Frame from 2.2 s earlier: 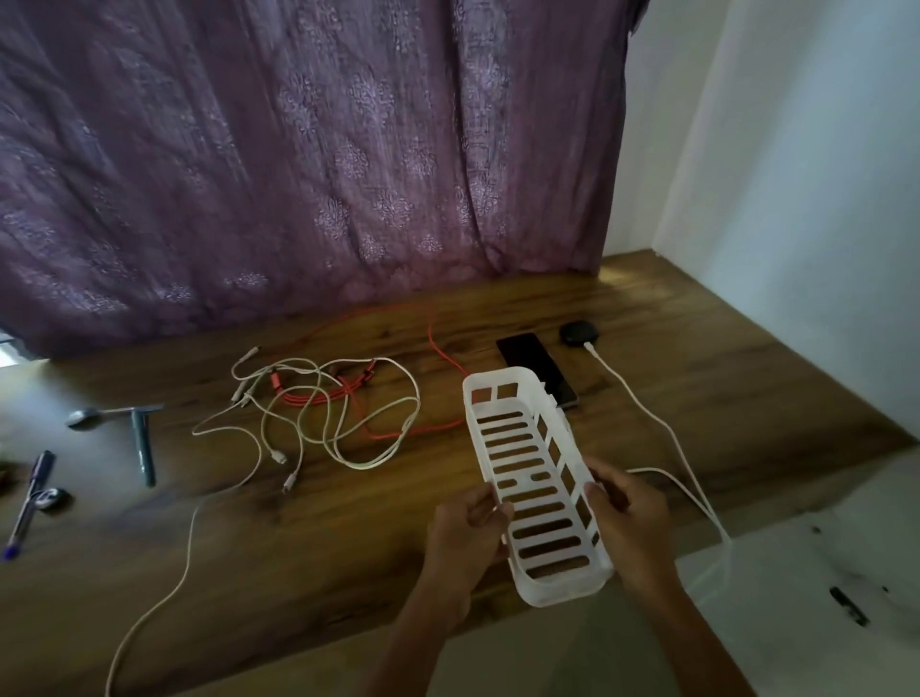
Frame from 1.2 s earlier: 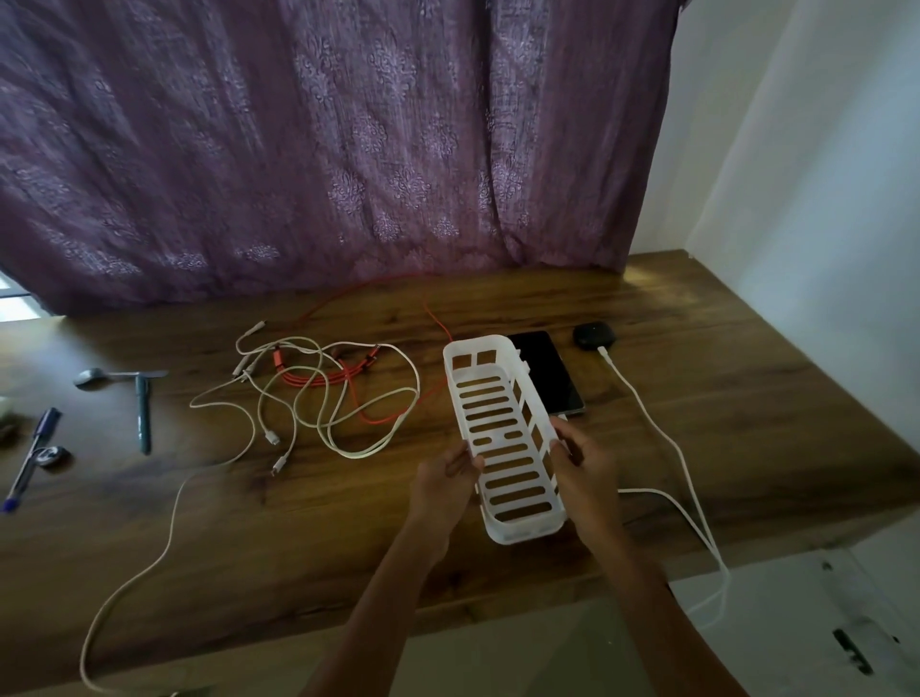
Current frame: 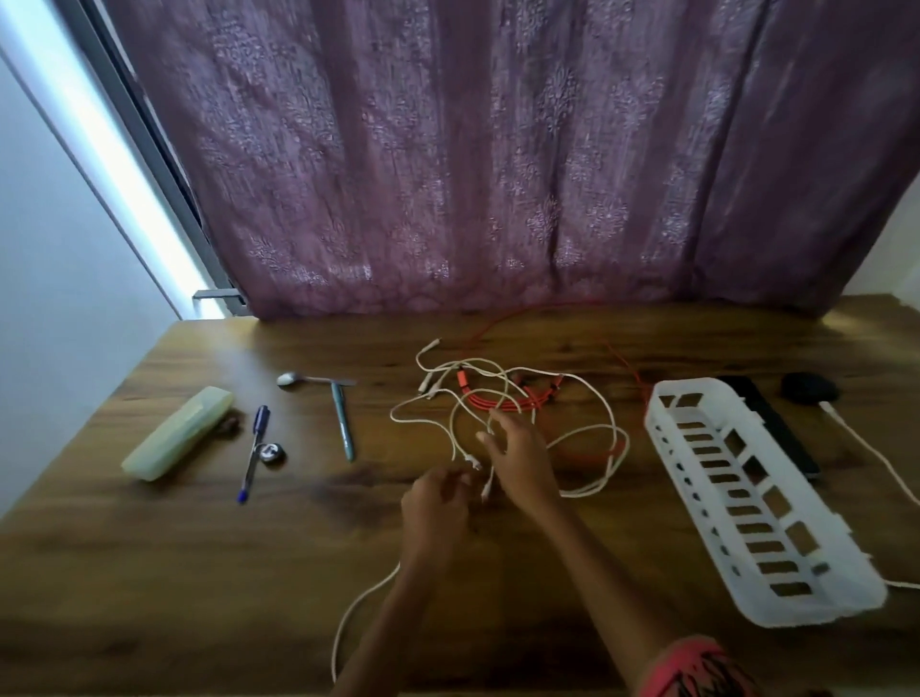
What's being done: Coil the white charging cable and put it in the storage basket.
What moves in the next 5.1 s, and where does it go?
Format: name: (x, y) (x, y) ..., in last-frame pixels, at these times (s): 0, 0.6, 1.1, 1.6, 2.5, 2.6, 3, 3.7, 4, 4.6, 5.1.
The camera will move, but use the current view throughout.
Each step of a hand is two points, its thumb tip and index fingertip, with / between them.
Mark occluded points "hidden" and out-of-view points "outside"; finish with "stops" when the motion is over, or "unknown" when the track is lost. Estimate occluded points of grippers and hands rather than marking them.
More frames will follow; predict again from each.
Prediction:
white charging cable: (394, 573) (472, 403) (499, 338) (525, 316) (545, 276) (554, 256) (548, 221) (477, 226) (529, 216) (516, 254) (544, 272)
left hand: (465, 475)/(474, 468) (464, 427)/(477, 423) (498, 353)/(527, 358) (524, 304)/(558, 297) (524, 274)/(552, 280) (535, 283)/(570, 291) (509, 202)/(532, 217) (491, 238)/(497, 224) (504, 281)/(513, 282) (514, 259)/(536, 249) (518, 256)/(564, 274)
right hand: (480, 431)/(488, 409) (500, 372)/(501, 366) (530, 345)/(517, 334) (538, 319)/(525, 309) (579, 261)/(550, 243) (583, 233)/(548, 215) (575, 230)/(550, 187) (550, 345)/(517, 317) (566, 254)/(547, 261) (540, 276)/(530, 274) (578, 227)/(566, 220)

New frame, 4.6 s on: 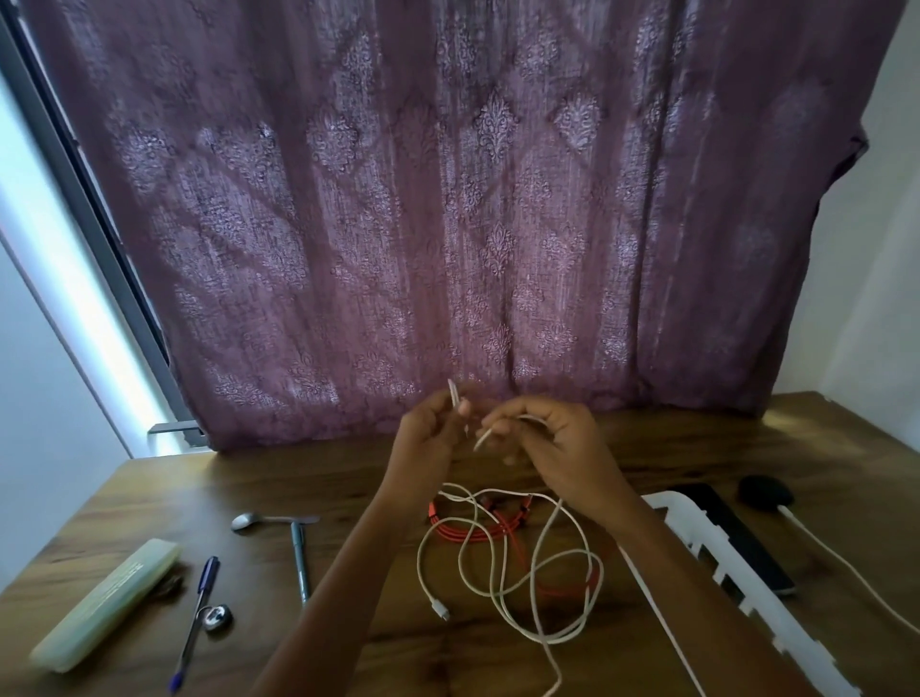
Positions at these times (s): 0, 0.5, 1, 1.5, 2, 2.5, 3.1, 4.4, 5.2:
white charging cable: (467, 412) (492, 431) (445, 417) (443, 417) (487, 432) (441, 417) (502, 466) (503, 463) (497, 450)
left hand: (469, 403)/(489, 393) (472, 405)/(515, 420) (431, 386)/(456, 372) (468, 422)/(477, 434) (462, 400)/(500, 424) (422, 381)/(448, 381) (493, 438)/(513, 474) (475, 422)/(490, 454) (468, 424)/(499, 447)
right hand: (494, 422)/(483, 423) (524, 373)/(513, 367) (492, 469)/(481, 480) (473, 446)/(461, 446) (508, 400)/(483, 385) (480, 480)/(459, 449) (495, 435)/(500, 427) (512, 464)/(514, 436) (511, 454)/(507, 443)

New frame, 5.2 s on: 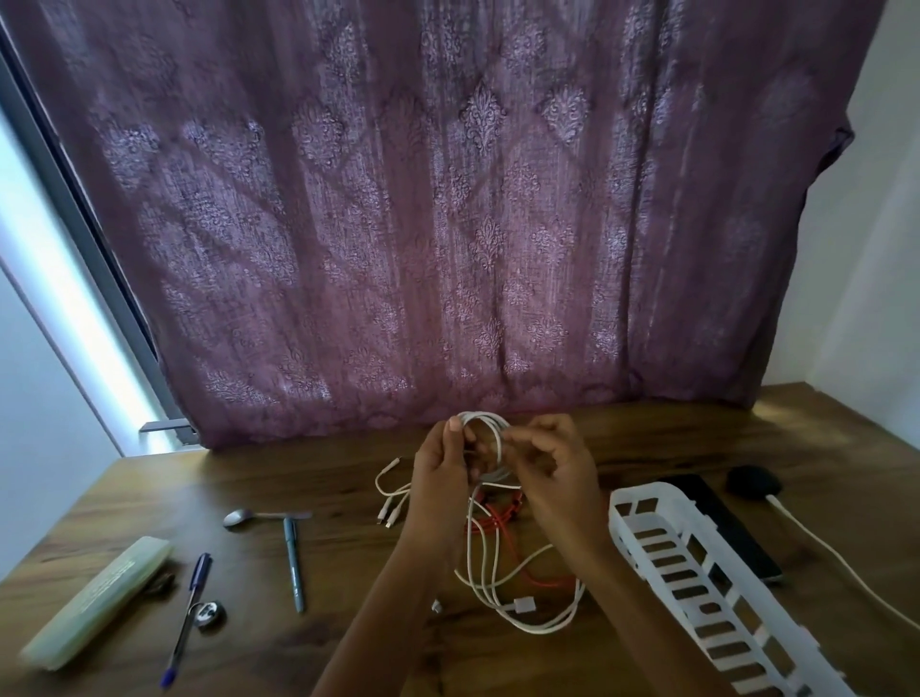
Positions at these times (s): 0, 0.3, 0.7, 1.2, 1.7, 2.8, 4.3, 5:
white charging cable: (484, 443) (482, 443) (490, 449) (488, 451) (466, 407) (476, 397) (479, 392) (480, 421)
left hand: (455, 416)/(486, 439) (454, 420)/(483, 439) (458, 417)/(483, 447) (456, 417)/(476, 448) (426, 382)/(452, 403) (453, 372)/(469, 367) (452, 368)/(454, 350) (465, 410)/(469, 373)
right hand: (498, 446)/(494, 435) (492, 442)/(491, 449) (505, 416)/(531, 435) (509, 420)/(505, 418) (499, 400)/(486, 399) (504, 383)/(484, 370) (516, 369)/(508, 373) (501, 389)/(489, 381)

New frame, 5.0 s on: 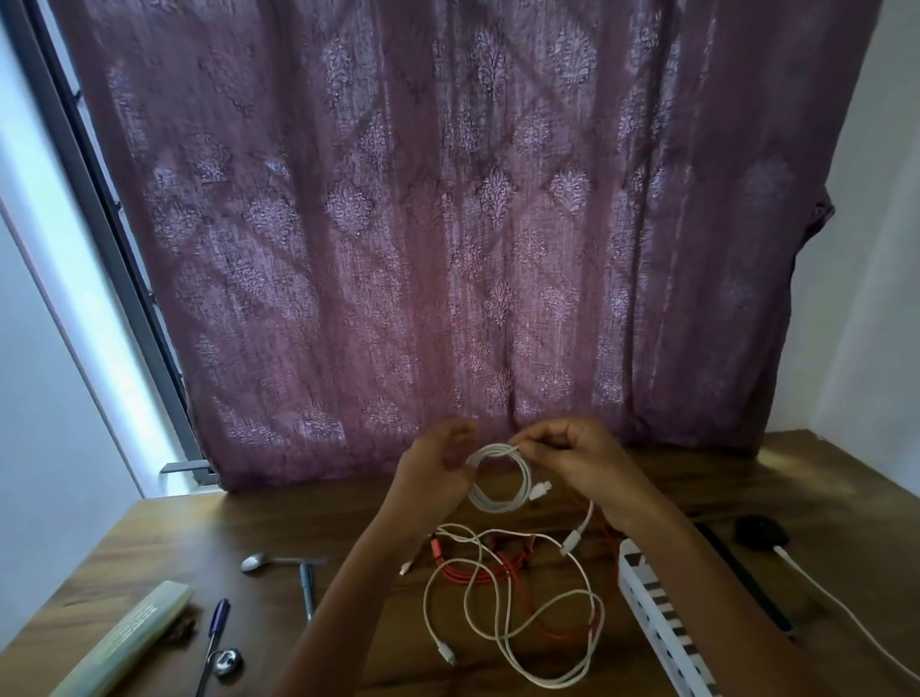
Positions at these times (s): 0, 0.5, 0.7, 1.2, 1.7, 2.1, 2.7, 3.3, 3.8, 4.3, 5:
white charging cable: (497, 477) (504, 482) (502, 468) (497, 470) (506, 481) (495, 485) (482, 485) (507, 495) (504, 492) (493, 481) (504, 490)
left hand: (483, 466)/(487, 431) (493, 455)/(503, 443) (485, 441)/(495, 428) (477, 443)/(484, 429) (500, 472)/(509, 446) (484, 456)/(490, 449) (487, 465)/(491, 455) (503, 469)/(512, 454) (492, 486)/(513, 452) (480, 470)/(498, 442) (494, 470)/(499, 417)
right hand: (517, 447)/(506, 440) (525, 444)/(517, 433) (529, 444)/(511, 437) (510, 467)/(522, 437) (521, 460)/(508, 444) (502, 466)/(516, 463) (494, 483)/(492, 478) (500, 461)/(528, 485) (515, 469)/(522, 487) (512, 457)/(518, 469) (529, 467)/(512, 463)

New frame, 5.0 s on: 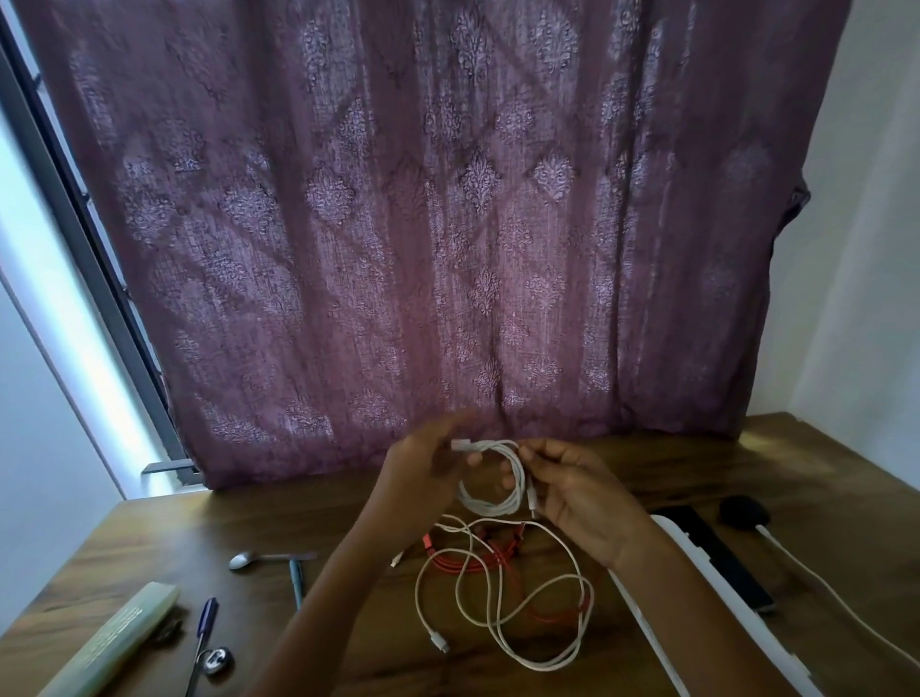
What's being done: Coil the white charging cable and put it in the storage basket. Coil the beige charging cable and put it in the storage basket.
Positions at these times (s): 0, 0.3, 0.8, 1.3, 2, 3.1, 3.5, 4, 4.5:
white charging cable: (493, 477) (493, 481) (486, 481) (485, 469) (506, 481) (756, 676) outside outside outside
left hand: (482, 458)/(486, 404) (478, 459)/(485, 447) (473, 459)/(482, 445) (468, 445)/(472, 439) (482, 473)/(488, 465) (699, 629)/(652, 576) (698, 638)/(649, 588) (678, 639)/(635, 591) (476, 651)/(461, 608)
right hand: (517, 454)/(500, 451) (511, 454)/(502, 451) (504, 468)/(492, 464) (482, 512)/(493, 448) (543, 492)/(538, 479) (762, 656)/(739, 645) (738, 682)/(727, 678) (731, 664)/(711, 647) (518, 611)/(514, 606)

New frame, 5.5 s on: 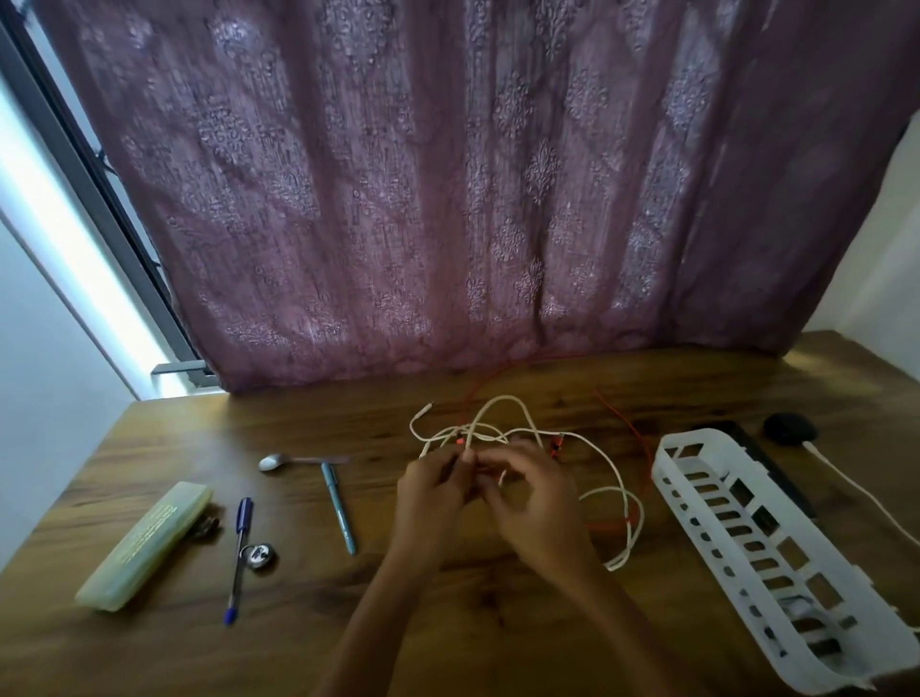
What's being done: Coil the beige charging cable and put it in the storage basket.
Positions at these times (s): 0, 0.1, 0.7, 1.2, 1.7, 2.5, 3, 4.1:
beige charging cable: (500, 402) (510, 389) (504, 399) (513, 427) (544, 363) (476, 396) (531, 405) (459, 391)
left hand: (470, 451)/(492, 457) (477, 427)/(500, 432) (474, 328)/(498, 309) (491, 382)/(501, 372) (555, 368)/(571, 368) (451, 338)/(466, 315) (544, 418)/(569, 416) (453, 326)/(459, 298)
right hand: (488, 462)/(483, 440) (520, 427)/(520, 385) (522, 443)/(514, 409) (588, 418)/(557, 410) (596, 315)/(577, 299) (553, 451)/(539, 426) (581, 383)/(564, 376) (553, 441)/(518, 417)

